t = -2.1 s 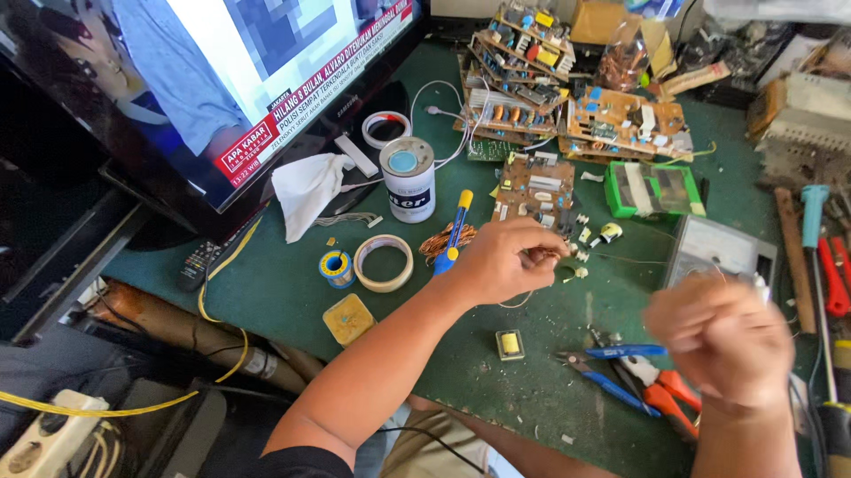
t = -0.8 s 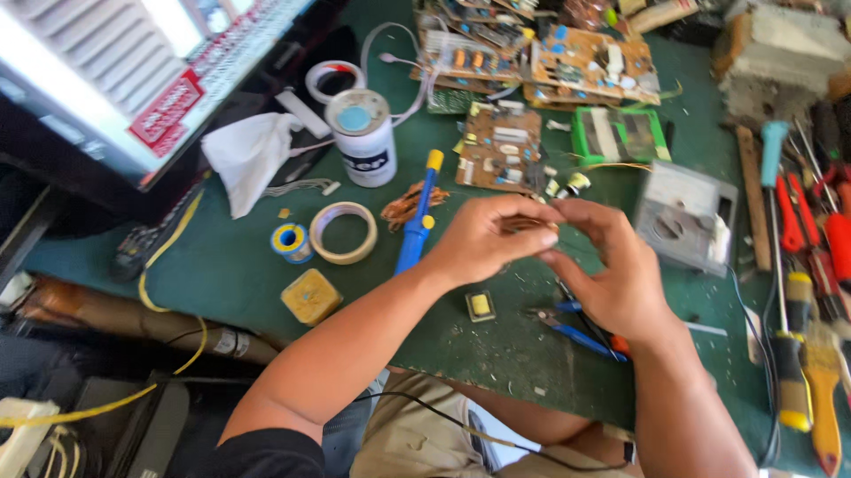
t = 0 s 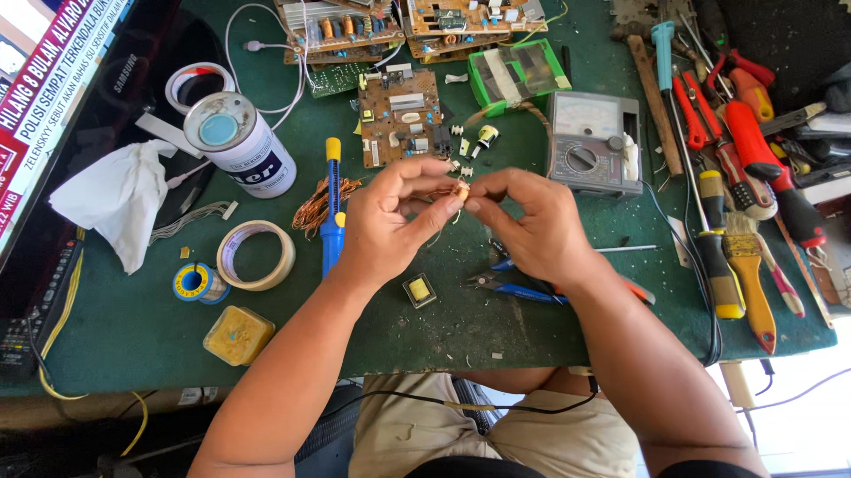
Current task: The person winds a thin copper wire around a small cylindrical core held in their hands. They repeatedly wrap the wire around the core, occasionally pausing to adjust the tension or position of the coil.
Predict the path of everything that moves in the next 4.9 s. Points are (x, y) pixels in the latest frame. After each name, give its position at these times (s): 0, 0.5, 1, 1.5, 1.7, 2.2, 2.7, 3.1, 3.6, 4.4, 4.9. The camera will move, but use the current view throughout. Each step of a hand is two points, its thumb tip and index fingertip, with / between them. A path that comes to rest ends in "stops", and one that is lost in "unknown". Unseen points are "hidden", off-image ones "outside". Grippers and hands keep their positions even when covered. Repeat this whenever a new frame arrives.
small copper-wound core: (459, 193) (459, 190) (450, 201) (455, 216) (453, 215) (452, 214) (437, 203) (438, 197) (430, 201) (435, 170) (459, 201)
thin copper wire: (525, 110) (482, 119) (463, 189) (469, 204) (468, 197) (467, 207) (490, 195) (509, 198) (513, 190) (491, 189) (477, 189)
left hand: (459, 203)/(445, 167) (456, 203)/(440, 170) (457, 208)/(448, 175) (456, 224)/(466, 205) (453, 225)/(460, 207) (455, 223)/(455, 205) (438, 211)/(443, 197) (438, 209)/(450, 189) (433, 209)/(441, 204) (433, 181)/(439, 158) (459, 216)/(454, 192)
right hand: (470, 201)/(472, 197) (473, 203)/(470, 199) (466, 208)/(461, 192) (482, 217)/(476, 222) (470, 225)/(473, 219) (476, 216)/(474, 217) (553, 205)/(517, 212) (628, 167)/(593, 176) (732, 110)/(732, 92) (626, 104)/(624, 94) (481, 198)/(476, 195)

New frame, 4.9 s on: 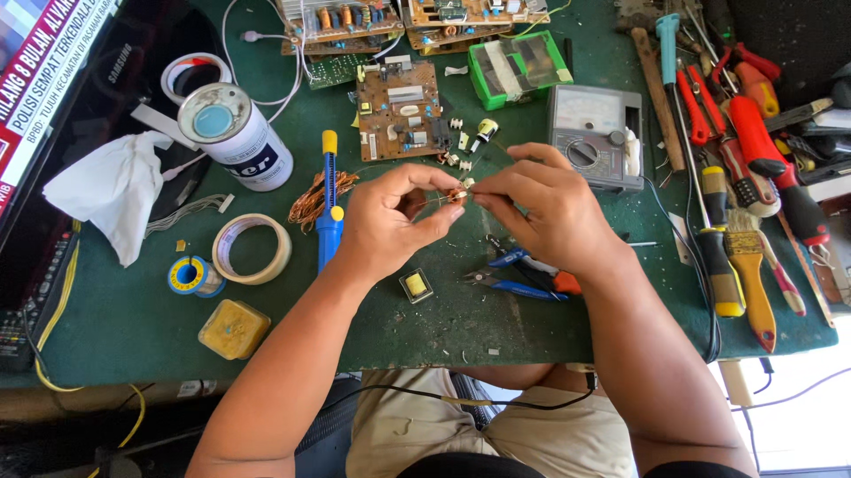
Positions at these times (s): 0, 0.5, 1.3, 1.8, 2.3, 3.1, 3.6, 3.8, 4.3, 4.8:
small copper-wound core: (457, 195) (458, 192) (455, 202) (450, 206) (447, 205) (438, 169) (431, 158) (434, 159) (439, 162) (452, 173)
thin copper wire: (476, 183) (472, 186) (486, 123) (478, 172) (470, 218) (514, 159) (528, 141) (552, 134) (457, 277) (513, 133)
left hand: (457, 211)/(452, 186) (462, 206)/(455, 180) (458, 208)/(457, 193) (449, 210)/(457, 195) (456, 212)/(458, 197) (428, 179)/(436, 164) (407, 162)/(425, 158) (416, 169)/(427, 163) (425, 179)/(435, 153) (441, 178)/(448, 156)
right hand: (479, 192)/(474, 190) (472, 198)/(463, 193) (461, 210)/(461, 186) (466, 214)/(472, 208) (485, 231)/(494, 236) (669, 102)/(644, 122) (744, 83)/(731, 83) (742, 79)/(735, 60) (684, 80)/(632, 69) (433, 246)/(454, 206)

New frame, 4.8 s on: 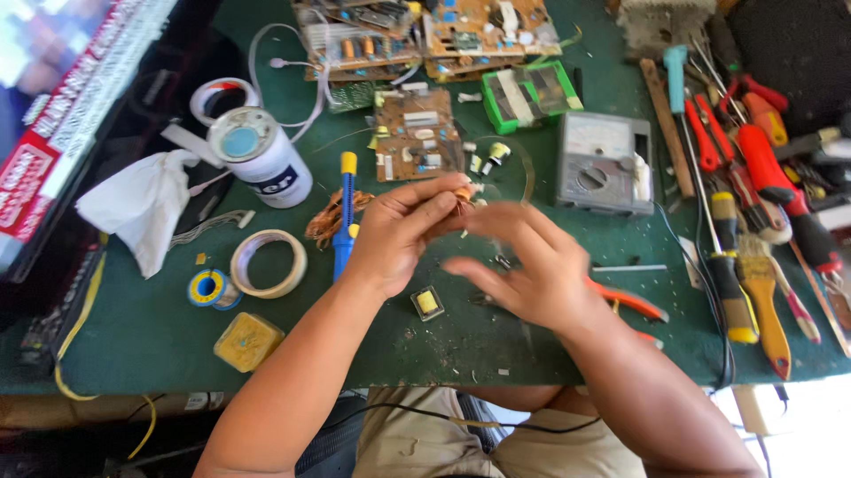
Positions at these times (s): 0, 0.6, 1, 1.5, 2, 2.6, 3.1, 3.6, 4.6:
small copper-wound core: (461, 194) (471, 189) (471, 203) (466, 207) (469, 212) (469, 214) (471, 215) (472, 217) (460, 216)
thin copper wire: (521, 157) (481, 203) (557, 133) (543, 141) (555, 134) (550, 138) hidden hidden hidden
left hand: (451, 198)/(458, 177) (446, 194)/(453, 172) (429, 268)/(447, 205) (469, 223)/(465, 197) (476, 229)/(459, 178) (471, 228)/(454, 186) (464, 260)/(451, 251) (469, 219)/(440, 221) (466, 230)/(463, 210)
right hand: (443, 263)/(464, 225) (481, 208)/(481, 205) (497, 202)/(485, 207) (488, 206)/(485, 204) (486, 213)/(484, 215) (485, 215)/(484, 216) unknown

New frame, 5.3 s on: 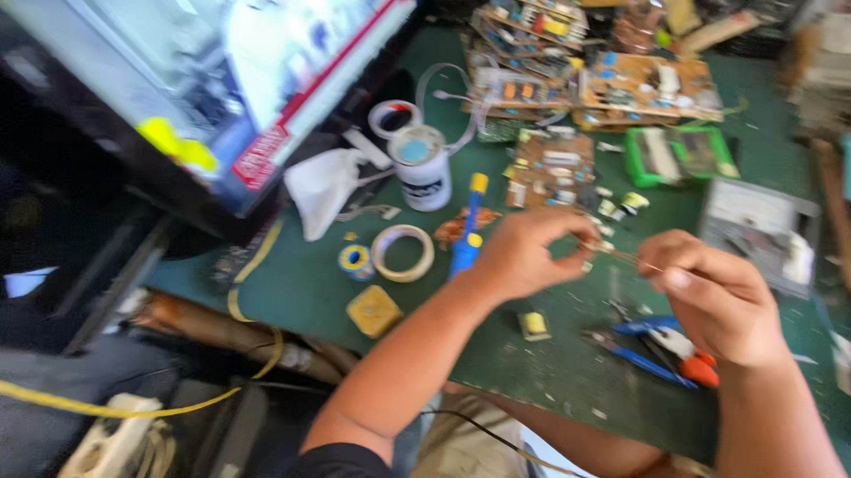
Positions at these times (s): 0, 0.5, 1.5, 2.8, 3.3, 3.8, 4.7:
small copper-wound core: (589, 247) (585, 236) (578, 232) (607, 242) (611, 245) (610, 244) (602, 255)
thin copper wire: (622, 258) (663, 258) (675, 238) (724, 216) (713, 211) (716, 212) (655, 221)
left hand: (586, 252)/(596, 239) (587, 250)/(588, 232) (583, 237)/(586, 237) (608, 250)/(606, 228) (615, 254)/(610, 233) (607, 252)/(605, 236) (599, 261)/(605, 249)
right hand: (671, 279)/(661, 290) (765, 270)/(724, 268) outside (631, 250)/(627, 245) (625, 250)/(621, 245) (627, 253)/(624, 244) (613, 255)/(613, 253)

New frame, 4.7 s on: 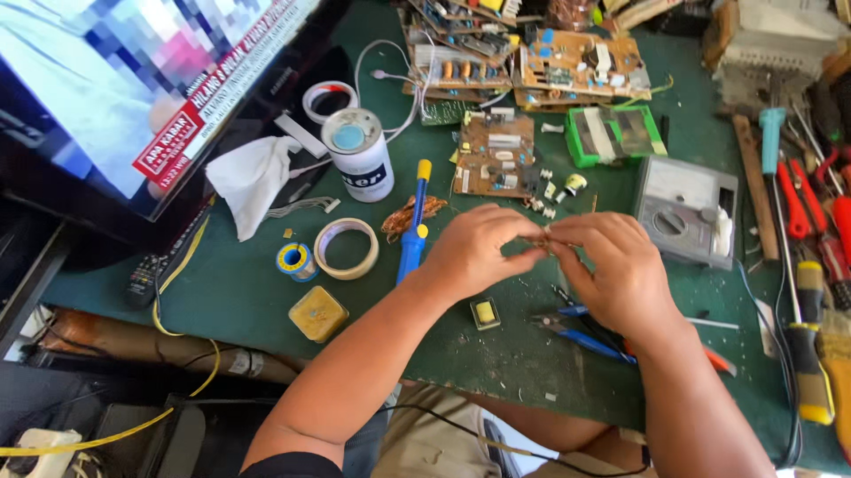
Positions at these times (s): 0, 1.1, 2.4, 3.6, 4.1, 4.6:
small copper-wound core: (544, 242) (534, 243) (520, 219) (514, 195) (548, 234) (551, 235)
thin copper wire: (592, 206) (611, 225) (615, 217) (493, 260) (642, 174) (672, 178)
left hand: (541, 247)/(546, 235) (530, 253)/(541, 234) (522, 225)/(526, 216) (516, 203)/(514, 189) (548, 246)/(550, 220) (547, 246)/(547, 219)
right hand: (554, 241)/(554, 240) (549, 263)/(551, 258) (764, 199)/(746, 195) (620, 234)/(613, 244) (571, 244)/(570, 235) (571, 239)/(566, 235)

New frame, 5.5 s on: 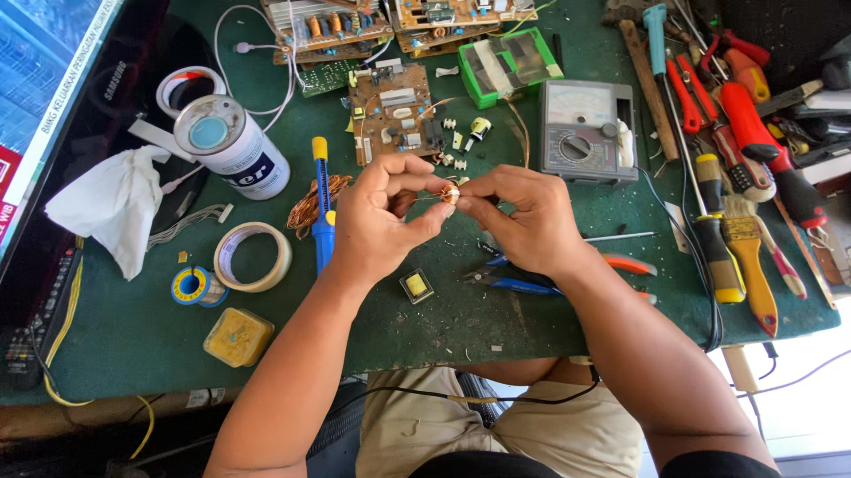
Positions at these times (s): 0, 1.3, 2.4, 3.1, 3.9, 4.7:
small copper-wound core: (449, 194) (445, 208) (415, 170) (401, 160) (383, 159) (433, 189)
thin copper wire: (519, 122) (461, 160) (496, 185) (505, 141) (393, 240) (507, 141)
left hand: (448, 206)/(428, 172) (454, 223)/(455, 193) (418, 186)/(419, 156) (411, 170)/(415, 162) (392, 160)/(386, 149) (454, 199)/(445, 176)
right hand: (459, 198)/(455, 198) (469, 211)/(473, 220) (582, 162)/(536, 139) (661, 95)/(676, 81) (663, 94)/(657, 115) (469, 194)/(463, 198)

